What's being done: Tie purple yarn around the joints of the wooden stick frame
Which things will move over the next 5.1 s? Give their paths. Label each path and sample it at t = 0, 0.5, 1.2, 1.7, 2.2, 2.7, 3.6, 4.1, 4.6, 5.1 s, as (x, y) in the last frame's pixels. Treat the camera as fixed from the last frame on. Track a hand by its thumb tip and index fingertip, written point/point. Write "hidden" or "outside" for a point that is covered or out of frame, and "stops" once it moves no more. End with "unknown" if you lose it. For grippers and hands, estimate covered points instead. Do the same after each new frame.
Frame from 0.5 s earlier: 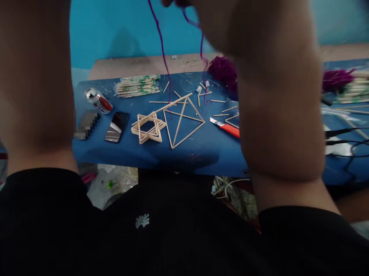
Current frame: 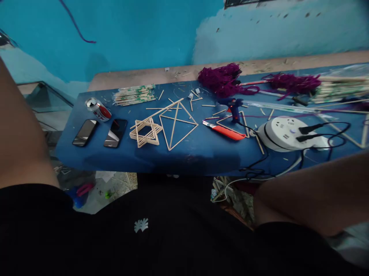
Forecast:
purple yarn strand: hidden (238, 144) (240, 136) (202, 124) (183, 117) (181, 111) (187, 105) (193, 110) (182, 108) (183, 107)

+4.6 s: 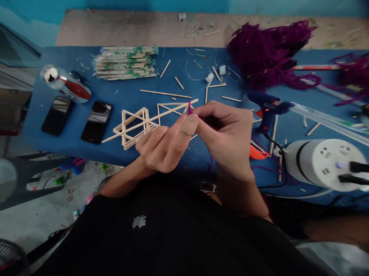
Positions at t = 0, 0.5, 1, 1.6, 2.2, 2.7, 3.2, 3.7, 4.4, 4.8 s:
purple yarn strand: (190, 109) (191, 108) (190, 109) (192, 107) (184, 98) (186, 92) (204, 128) (204, 102) (210, 105) (201, 106)
wooden stick pyramid frame with long stick: (173, 113) (173, 113) (174, 121) (176, 124) (173, 125) (175, 124) (176, 126) (179, 127) (183, 127) (184, 126)
left hand: (181, 135)/(185, 127) (173, 131)/(175, 127) (185, 117)/(185, 119) (179, 101)/(176, 108) (178, 93)/(182, 104) (184, 105)/(182, 99) (188, 104)/(192, 102) stops
right hand: (186, 117)/(186, 119) (191, 114)/(188, 117) (186, 113)/(185, 114) (198, 110)/(201, 106) (179, 99)/(184, 101) (184, 96)/(186, 98) (195, 89)/(193, 93) (205, 89)/(203, 92) (225, 91)/(223, 98) (204, 102)/(205, 105)

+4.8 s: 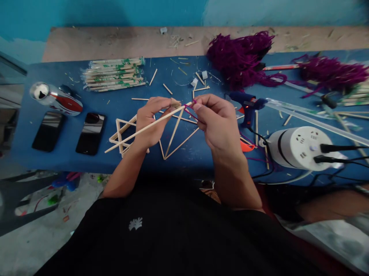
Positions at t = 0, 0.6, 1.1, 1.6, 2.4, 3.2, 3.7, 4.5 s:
purple yarn strand: (189, 110) (191, 107) (182, 109) (188, 112) (190, 113) (189, 111) (194, 112) (195, 119)
wooden stick pyramid frame with long stick: (176, 129) (174, 129) (173, 129) (176, 130) (172, 120) (172, 119) (177, 123) (183, 131)
left hand: (179, 108)/(181, 107) (179, 108)/(183, 109) (180, 107)/(182, 111) (177, 110)/(178, 107) (187, 122)/(184, 122) (183, 122)/(182, 121) (184, 124)/(182, 123) (187, 128)/(184, 129)
right hand: (191, 106)/(193, 109) (173, 92)/(175, 93) (182, 117)/(181, 118) (185, 121)/(185, 120) (187, 122)/(183, 121) (185, 123)/(181, 119) (197, 117)/(193, 106) (211, 114)/(199, 126)

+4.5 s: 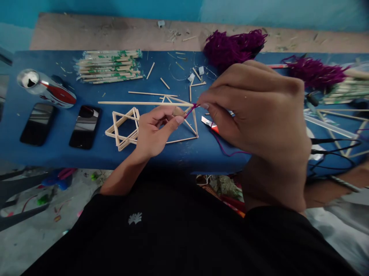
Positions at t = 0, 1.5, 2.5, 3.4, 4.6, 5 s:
purple yarn strand: (194, 108) (192, 118) (203, 116) (189, 140) (331, 117) (266, 22)
wooden stick pyramid frame with long stick: (182, 121) (185, 138) (189, 140) (191, 136) (192, 140) (190, 135)
left hand: (186, 117)/(183, 120) (187, 127)/(187, 134) (184, 119)/(183, 119) (185, 122)/(185, 119) (191, 129)/(192, 129) (191, 130)/(191, 130)
right hand: (210, 102)/(198, 114) (180, 106)/(178, 106) (243, 107)/(226, 108) (184, 169)/(183, 172) unknown

